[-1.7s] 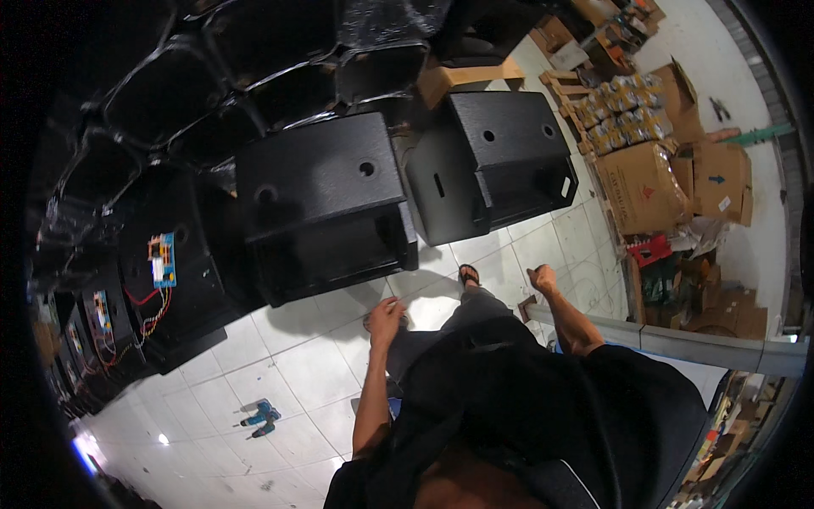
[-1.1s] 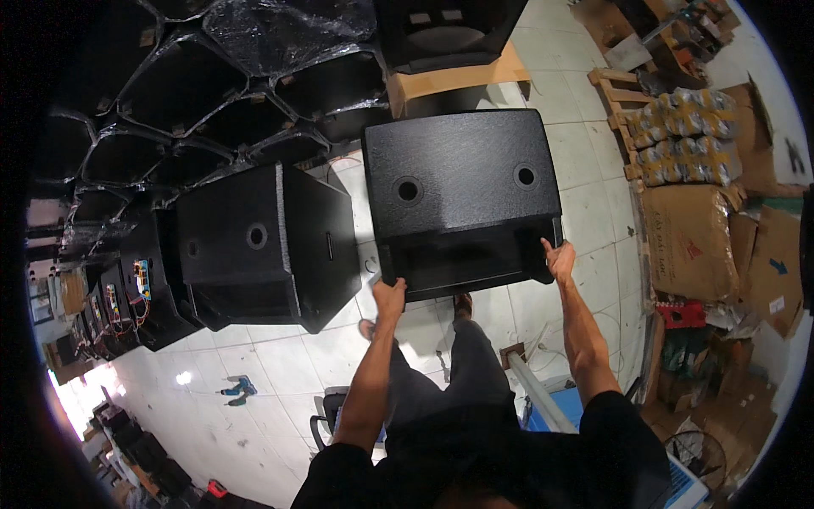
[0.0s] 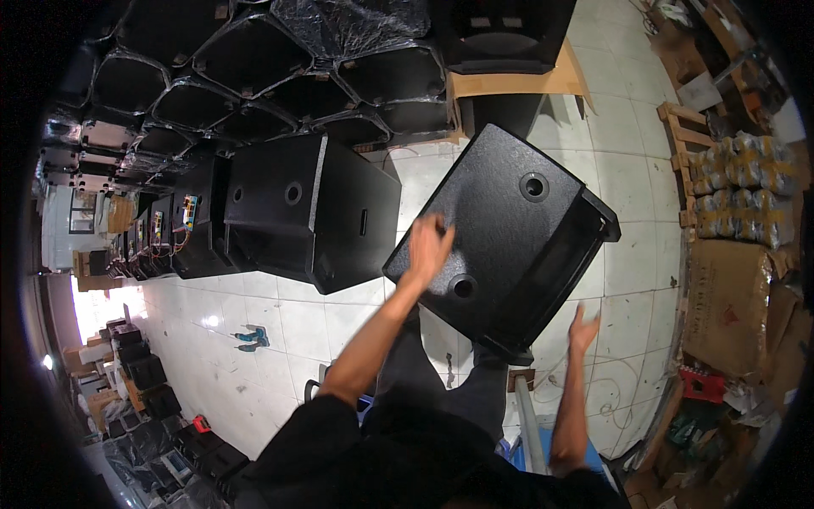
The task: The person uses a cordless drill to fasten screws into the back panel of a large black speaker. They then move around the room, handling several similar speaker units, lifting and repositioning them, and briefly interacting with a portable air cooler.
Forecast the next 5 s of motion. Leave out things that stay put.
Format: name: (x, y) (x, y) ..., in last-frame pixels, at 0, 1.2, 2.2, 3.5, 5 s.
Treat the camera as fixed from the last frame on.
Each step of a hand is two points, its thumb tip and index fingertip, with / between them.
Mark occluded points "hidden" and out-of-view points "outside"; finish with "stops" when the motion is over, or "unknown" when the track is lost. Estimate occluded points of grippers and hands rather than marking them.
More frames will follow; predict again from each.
black speaker cabinet: (502, 242) (441, 234) (447, 187) stops
black speaker cabinet: (305, 214) (305, 214) (305, 214) (305, 214) (315, 237)
left hand: (450, 226)/(441, 224) (378, 240)/(384, 243) (366, 233)/(375, 241) (273, 301)/(283, 308) (338, 328)/(344, 328)
right hand: (580, 305)/(600, 311) (570, 270)/(564, 280) (519, 279)/(503, 279) (415, 311)/(427, 321) (353, 206)/(382, 203)

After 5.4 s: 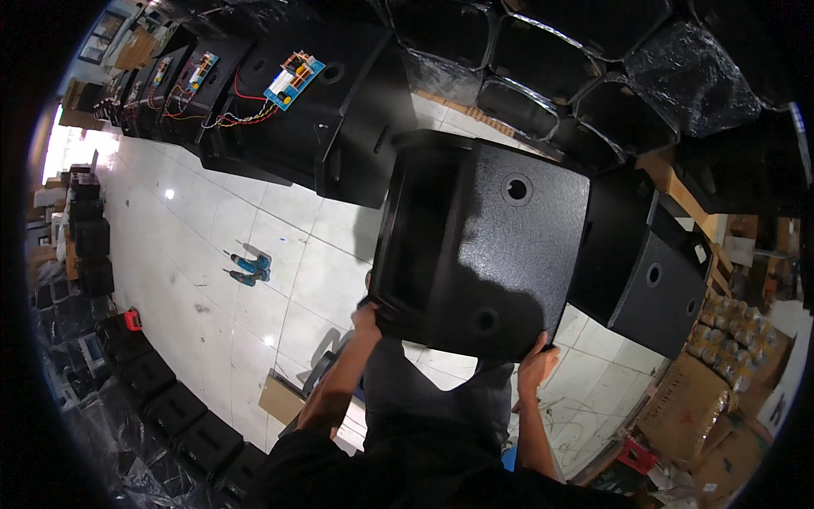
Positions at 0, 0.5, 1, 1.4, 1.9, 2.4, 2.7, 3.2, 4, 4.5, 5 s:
black speaker cabinet: (481, 244) (475, 243) (485, 253) (499, 221) (529, 205) (539, 193) (510, 188) stops
black speaker cabinet: (318, 115) (318, 115) (318, 115) (318, 115) (318, 115) (318, 115) (318, 115) (302, 105) (310, 105) (310, 119) (292, 156)
left hand: (374, 305)/(375, 302) (381, 296)/(376, 294) (381, 269)/(371, 260) (408, 150)/(397, 139) (485, 103)/(480, 84) (461, 216)/(457, 185) (303, 295)/(302, 286) (244, 220)/(240, 212) (251, 151)/(243, 150) (258, 205)/(255, 201) (228, 276)/(225, 278)
right hand: (542, 334)/(545, 350) (572, 155)/(581, 157) (598, 219)/(599, 239) (595, 257)/(604, 266) (597, 277)/(611, 284) (614, 266)/(619, 282) (464, 237)/(494, 230) (345, 153)/(367, 172) (371, 176)/(387, 179) (404, 170)/(428, 159) (393, 174)/(415, 164)

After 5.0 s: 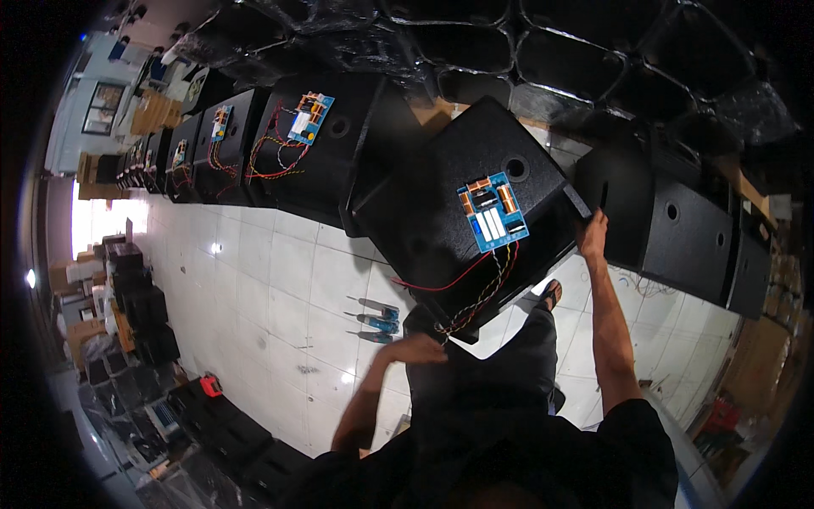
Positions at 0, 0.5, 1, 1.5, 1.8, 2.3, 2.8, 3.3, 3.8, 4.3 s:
black speaker cabinet: (473, 216) (479, 217) (475, 229) (480, 209) (483, 188) (522, 168) (516, 176) stops
blue circuit board with wires: (492, 211) (492, 211) (492, 211) (492, 211) (492, 211) (492, 211) (519, 144) (360, 220) (489, 382) (481, 280)
left hand: (443, 360)/(431, 361) (398, 179)/(376, 178) (385, 225)/(371, 236) (411, 275)/(412, 290) (461, 275)/(446, 269) (561, 246)/(549, 252) (475, 293)/(468, 287) (371, 307)/(369, 302) (358, 310)/(359, 312) (315, 329)/(317, 328)
right hand: (578, 222)/(594, 210) (488, 322)/(466, 321) (513, 333)/(506, 332) (588, 247)/(577, 257) (597, 158)/(594, 175) (575, 146)/(587, 127) (592, 162)/(599, 159) (636, 218)/(627, 232) (561, 401)/(555, 402) (527, 298)/(522, 303)

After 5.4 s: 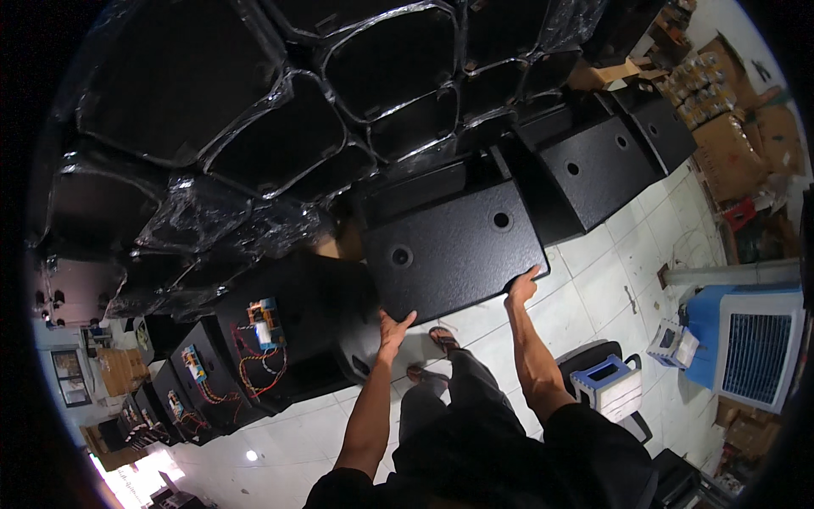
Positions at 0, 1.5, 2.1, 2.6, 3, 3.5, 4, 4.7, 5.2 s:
black speaker cabinet: (452, 242) (408, 278) stops
black speaker cabinet: (293, 331) (296, 332) (301, 327) (302, 328) (307, 327) (305, 320) (303, 328) (321, 334) (324, 336)
left hand: (413, 314)/(383, 306) (289, 405)/(283, 401) (296, 362)/(272, 339) (264, 369)/(242, 361) (275, 386)/(276, 387) (268, 383)/(269, 384) (278, 398)/(284, 402) (270, 382)/(273, 381) (252, 332)/(260, 338)
right hand: (537, 265)/(520, 282) (344, 345)/(355, 341) (353, 376)/(365, 373) (355, 357)/(376, 344) (379, 346)/(391, 339) (369, 352)/(377, 347) (365, 338)/(375, 330) (393, 308)/(406, 289) (388, 403)/(383, 404)

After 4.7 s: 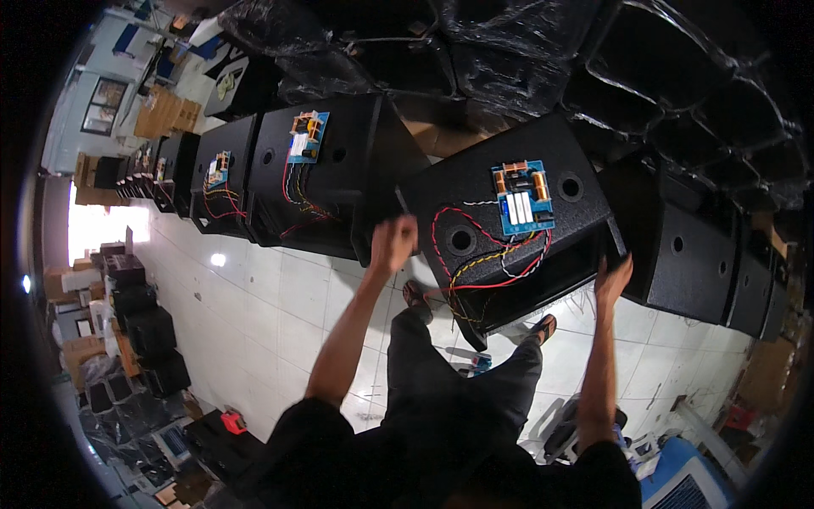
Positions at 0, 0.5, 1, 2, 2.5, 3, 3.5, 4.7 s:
black speaker cabinet: (509, 223) (516, 228) (492, 275) (496, 227) (539, 218) (545, 214) stops
blue circuit board with wires: (523, 196) (523, 196) (523, 196) (523, 196) (523, 196) (523, 196) (556, 233) (522, 346)
left hand: (415, 231)/(416, 231) (445, 159)/(432, 173) (394, 287)/(394, 299) (489, 319)/(481, 320) (563, 281)/(567, 288) (376, 360)/(380, 356) (386, 389)/(391, 392) (328, 316)/(333, 320)
right hand: (606, 258)/(631, 253) (495, 335)/(485, 333) (541, 373)/(535, 374) (605, 177)/(607, 195) (594, 302)/(607, 294) (583, 180)/(556, 147) (622, 213)/(630, 214) (537, 382)/(535, 388)

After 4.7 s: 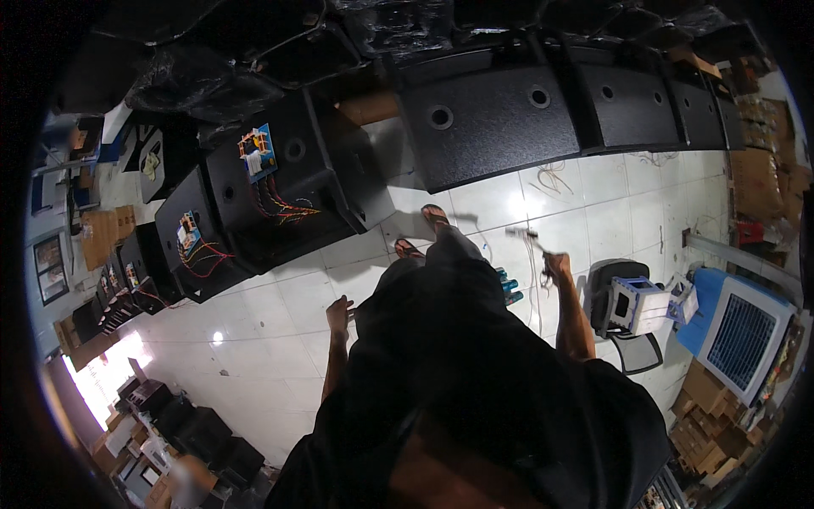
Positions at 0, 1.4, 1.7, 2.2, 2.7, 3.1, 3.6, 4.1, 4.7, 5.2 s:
black speaker cabinet: (290, 178) (290, 178) (277, 192) (289, 183) (285, 190) (290, 191) (287, 192) (290, 205) (299, 225) (294, 220)
left hand: (349, 298)/(355, 300) (348, 322)/(351, 324) (299, 305)/(302, 305) (263, 257)/(256, 258) (267, 261)/(269, 267) (300, 279)/(301, 283) (228, 192)/(221, 191) (241, 214)/(231, 216) (273, 283)/(268, 289) (295, 289)/(294, 296)
right hand: (552, 257)/(552, 263) (444, 232)/(448, 229) (347, 198)/(360, 190) (359, 200)/(380, 199) (360, 191)/(387, 189) (377, 170)/(405, 160) (383, 163)/(408, 154) (370, 139)/(385, 151) (326, 125)/(342, 129) (286, 135)/(296, 121)

